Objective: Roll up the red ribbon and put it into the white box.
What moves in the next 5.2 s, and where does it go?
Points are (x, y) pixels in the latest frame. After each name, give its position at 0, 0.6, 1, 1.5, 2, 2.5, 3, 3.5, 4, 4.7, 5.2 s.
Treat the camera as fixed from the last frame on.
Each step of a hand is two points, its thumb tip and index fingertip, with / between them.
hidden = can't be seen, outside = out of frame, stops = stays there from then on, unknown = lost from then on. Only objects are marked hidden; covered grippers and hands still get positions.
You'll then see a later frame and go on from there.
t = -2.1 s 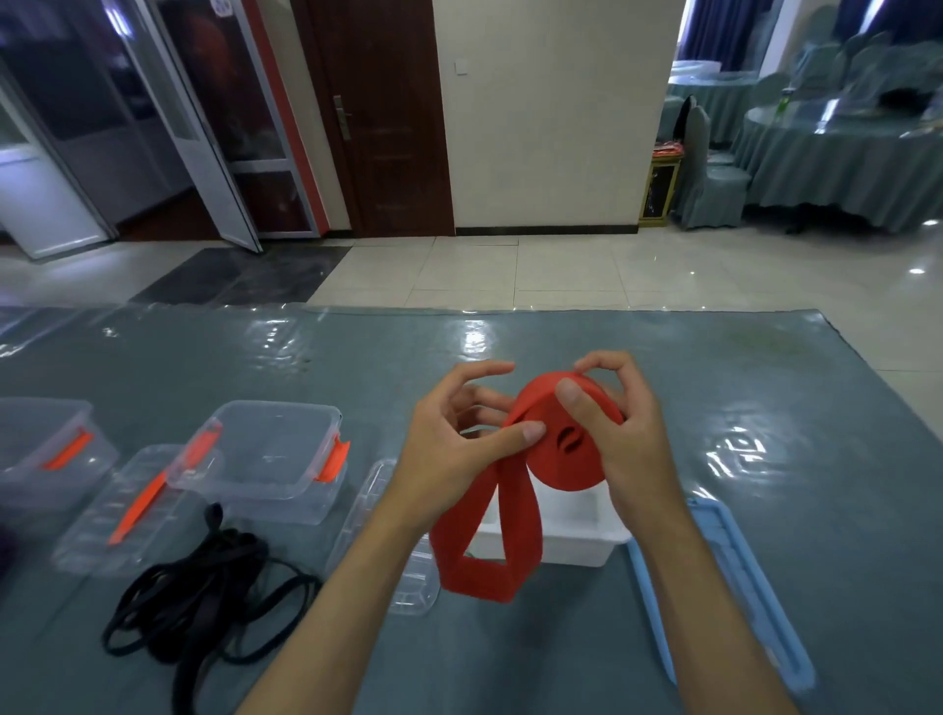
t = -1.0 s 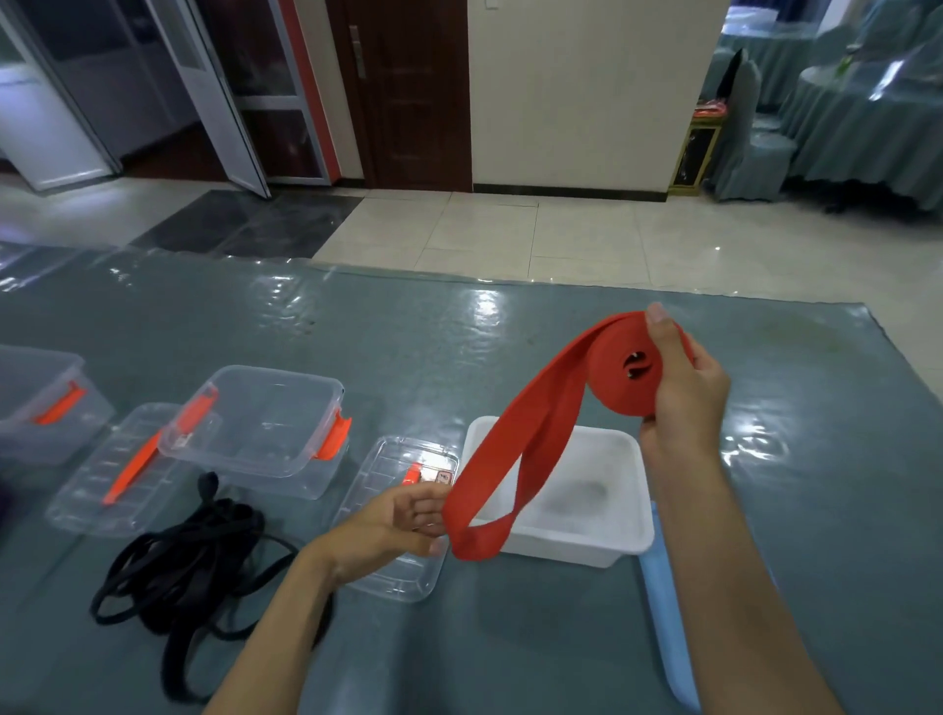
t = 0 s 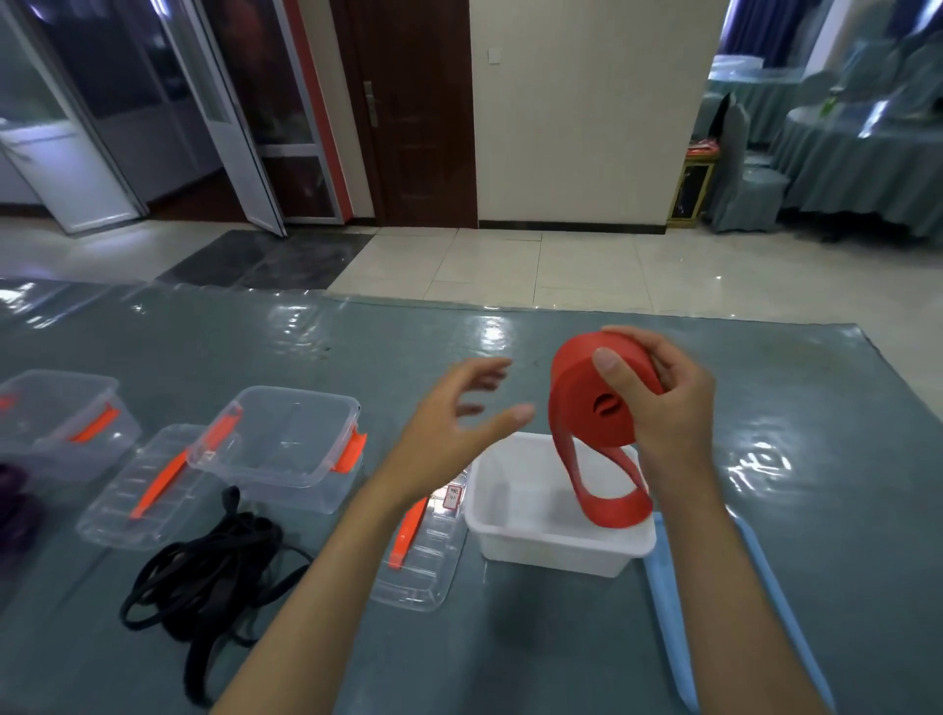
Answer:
red ribbon: (601, 401) (626, 428) (607, 434) (584, 438) (584, 412) (567, 398) (545, 426) (555, 478) (581, 516) (574, 526) (559, 481)
left hand: (529, 414)/(514, 365) (596, 426)/(579, 393) (573, 408)/(549, 373) (555, 414)/(541, 389) (553, 404)/(535, 381) (528, 392)/(521, 380) (512, 406)/(510, 393) (521, 443)/(535, 416) (543, 496)/(548, 458) (535, 497)/(519, 482) (518, 465)/(504, 455)
right hand: (598, 352)/(608, 334) (629, 375)/(643, 349) (623, 408)/(639, 367) (579, 447)/(630, 386) (581, 421)/(612, 363) (569, 378)/(590, 364) (570, 398)/(583, 394) (589, 493)/(601, 443) (600, 499)/(623, 480) (580, 504)/(591, 458) (565, 467)/(582, 447)

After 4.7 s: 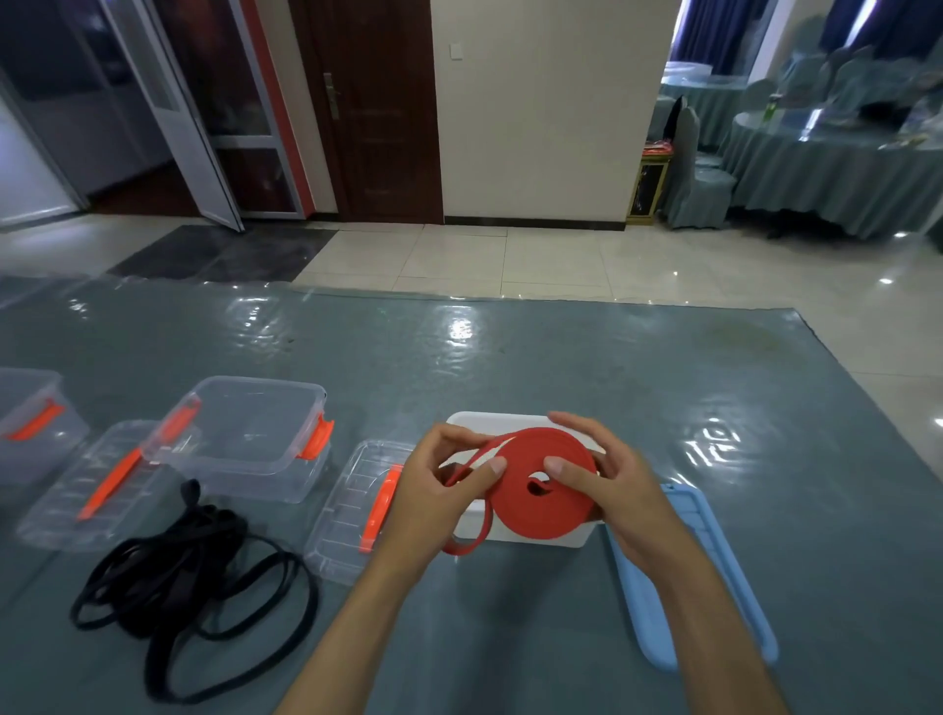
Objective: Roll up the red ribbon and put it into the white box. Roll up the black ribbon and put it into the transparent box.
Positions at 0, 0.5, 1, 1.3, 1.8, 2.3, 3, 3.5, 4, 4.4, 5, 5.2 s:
red ribbon: (538, 484) (524, 447) (540, 435) (526, 440) (524, 473) (519, 483) stops
black ribbon: (174, 569) (174, 569) (174, 569) (174, 569) (174, 569) (174, 569) (174, 569) (174, 569) (174, 569) (174, 569) (205, 569) (213, 564)
left hand: (500, 459)/(485, 447) (484, 434)/(471, 426) (512, 439)/(497, 420) (507, 427)/(499, 421) (509, 462)/(502, 457) (505, 472)/(501, 461) (492, 483)/(499, 466) (470, 498)/(437, 464) (399, 551)/(406, 517) (265, 590)/(271, 565) (167, 545)/(186, 518) (159, 520)/(163, 518)
right hand: (543, 462)/(553, 420) (529, 433)/(545, 415) (562, 418)/(572, 426) (550, 435)/(555, 427) (541, 472)/(539, 467) (535, 487)/(533, 497) (554, 493)/(548, 486) (572, 522)/(577, 509) (503, 527)/(495, 512) (363, 540)/(358, 534) (249, 565)/(276, 521) (244, 552)/(254, 546)

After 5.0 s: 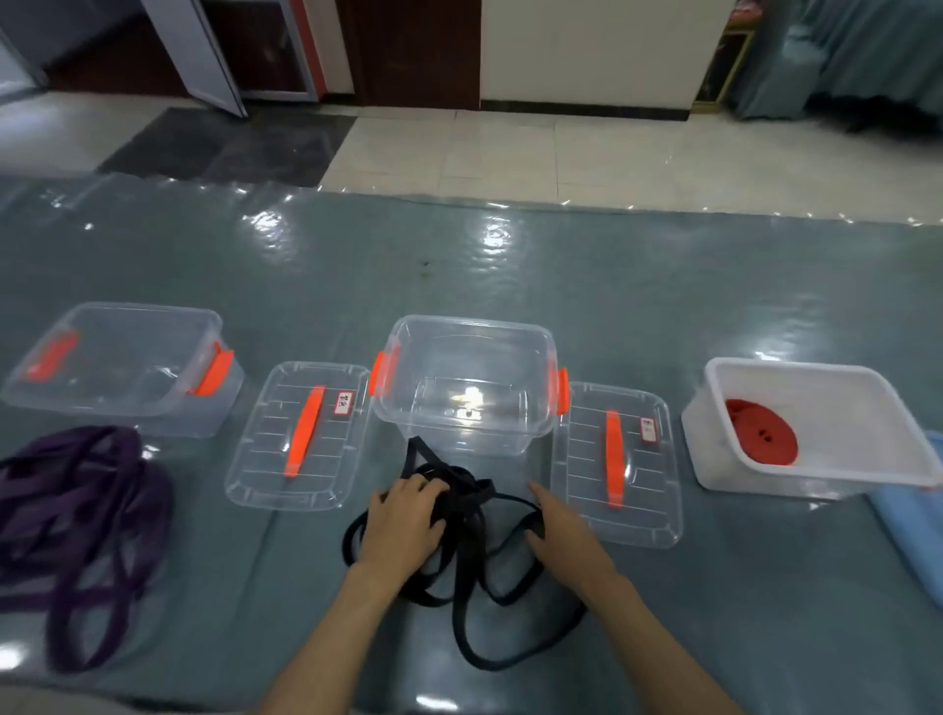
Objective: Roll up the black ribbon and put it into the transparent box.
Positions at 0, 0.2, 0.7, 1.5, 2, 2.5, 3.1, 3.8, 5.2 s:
black ribbon: (446, 528) (454, 522) (424, 495) (424, 464) (425, 410) (427, 386) (429, 384) (434, 356) (432, 325)
left hand: (443, 516)/(449, 485) (441, 493)/(441, 491) (395, 455)/(395, 440) (451, 460)/(453, 413) (439, 417)/(425, 386) (430, 407)/(426, 380) (417, 403)/(423, 381) (421, 391)/(407, 353) (387, 333)/(393, 325)
right hand: (529, 533)/(533, 483) (512, 518)/(518, 510) (482, 469)/(497, 462) (451, 331)/(462, 330) (431, 355)/(468, 350) (425, 361)/(438, 357) (433, 385)/(433, 383) (435, 359)/(416, 374) (402, 355)/(427, 339)

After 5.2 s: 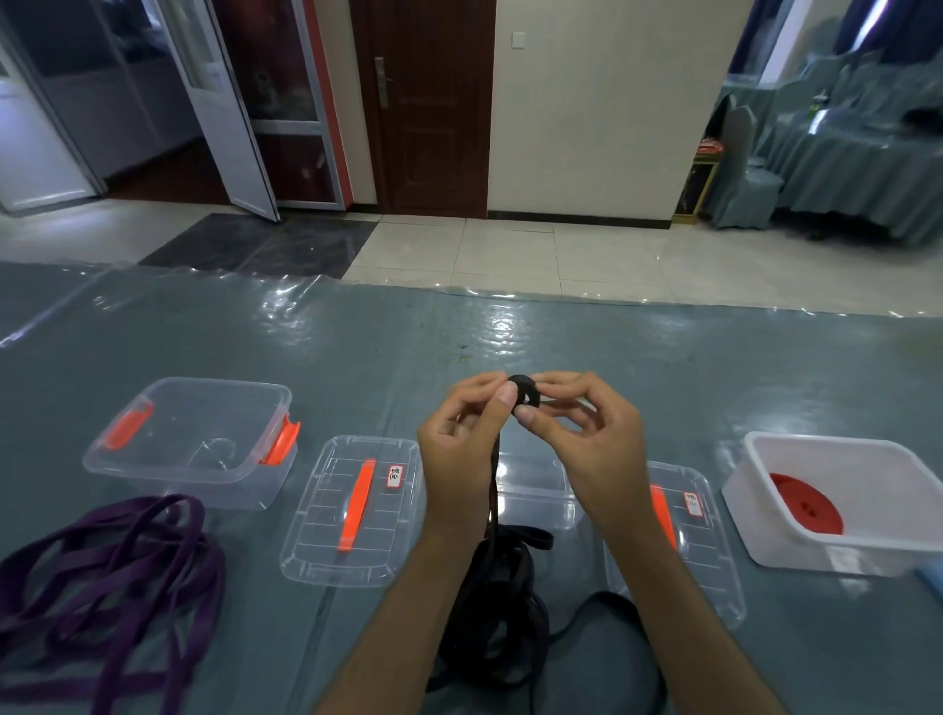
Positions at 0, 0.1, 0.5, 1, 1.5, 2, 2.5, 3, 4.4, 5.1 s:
black ribbon: (522, 394) (528, 394) (527, 401) (530, 405) (518, 397) (524, 393) (524, 373) (521, 347) (730, 404) (743, 430)
left hand: (507, 395)/(511, 389) (510, 393)/(513, 385) (518, 404)/(509, 399) (517, 414)/(516, 386) (506, 394)/(498, 380) (512, 384)/(504, 374) (507, 374)/(505, 358) (503, 358)/(500, 340) (714, 391)/(709, 376) (734, 400)/(719, 390)
right hand: (522, 414)/(541, 401) (525, 415)/(544, 403) (530, 420)/(549, 421) (539, 403)/(536, 384) (536, 403)/(543, 400) (531, 401)/(552, 399) (527, 370)/(540, 354) (527, 344)/(529, 331) (736, 404)/(749, 381) (753, 424)/(766, 408)

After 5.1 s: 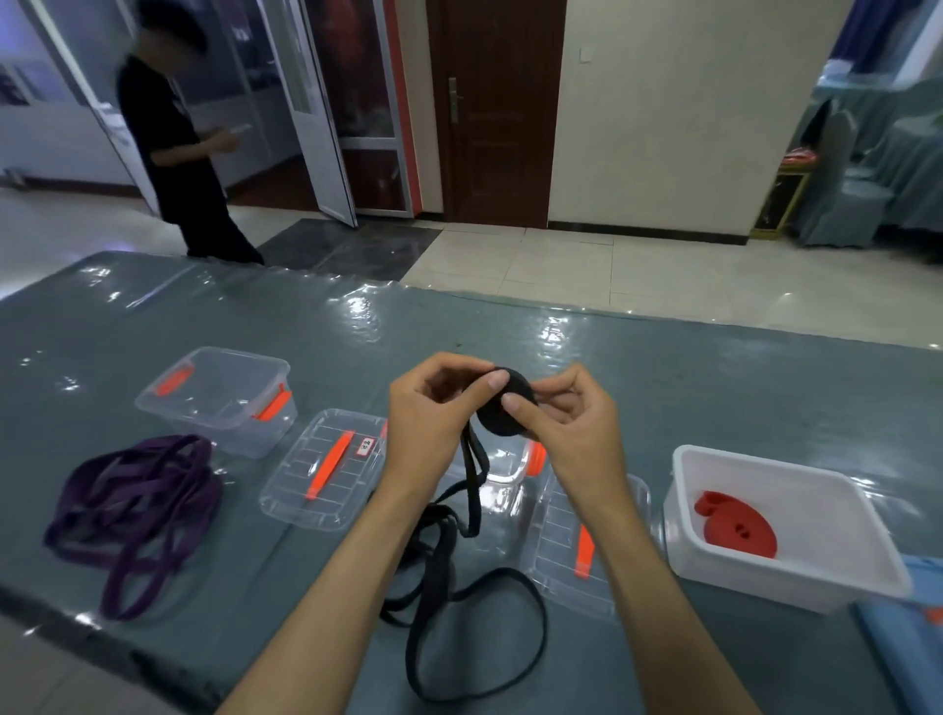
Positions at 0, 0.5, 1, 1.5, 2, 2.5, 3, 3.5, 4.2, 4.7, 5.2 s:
black ribbon: (504, 402) (434, 351) (353, 341) (311, 330) (319, 318) (332, 327) (341, 334) (359, 337) (336, 338) (336, 309) (350, 306)
left hand: (497, 378)/(491, 370) (413, 359)/(415, 339) (331, 332)/(340, 317) (299, 317)/(300, 300) (304, 314)/(307, 297) (319, 311)/(314, 292) (329, 316)/(326, 307) (344, 331)/(345, 318) (320, 327)/(326, 308) (318, 309)/(325, 278) (335, 291)/(337, 269)
right hand: (508, 398)/(532, 388) (429, 355)/(441, 321) (344, 338)/(367, 321) (309, 324)/(332, 301) (319, 318)/(328, 289) (329, 326)/(359, 314) (345, 325)/(369, 314) (374, 324)/(372, 319) (332, 337)/(350, 307) (334, 305)/(344, 275) (344, 301)/(376, 281)

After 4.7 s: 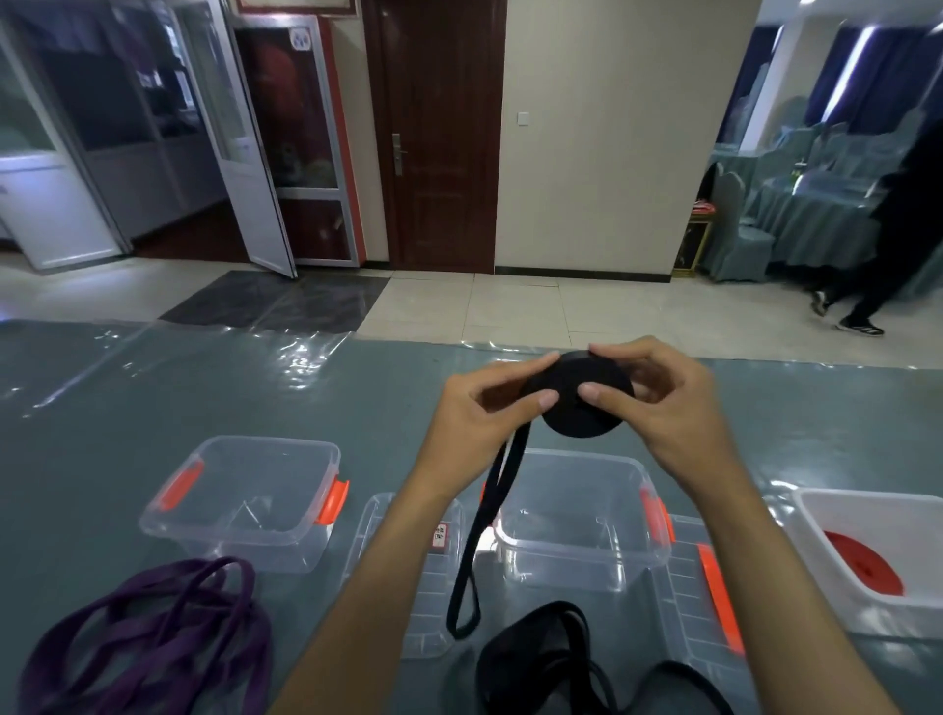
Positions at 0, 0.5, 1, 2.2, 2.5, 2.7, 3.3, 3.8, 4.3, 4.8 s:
black ribbon: (581, 395) (575, 388) (578, 408) (594, 475) (595, 479) (595, 488) (582, 483) (600, 464) (598, 443) (602, 456)
left hand: (549, 396)/(547, 357) (546, 371)/(543, 344) (549, 400)/(544, 378) (565, 461)/(562, 430) (571, 467)/(555, 436) (558, 477)/(548, 454) (552, 458)/(545, 434) (562, 445)/(556, 431) (561, 432)/(559, 415) (561, 443)/(564, 419)
right hand: (583, 391)/(592, 354) (576, 384)/(602, 356) (574, 408)/(578, 354) (584, 463)/(622, 431) (586, 468)/(609, 430) (585, 473)/(604, 438) (581, 483)/(601, 441) (596, 461)/(599, 415) (588, 445)/(598, 403) (592, 452)/(618, 423)

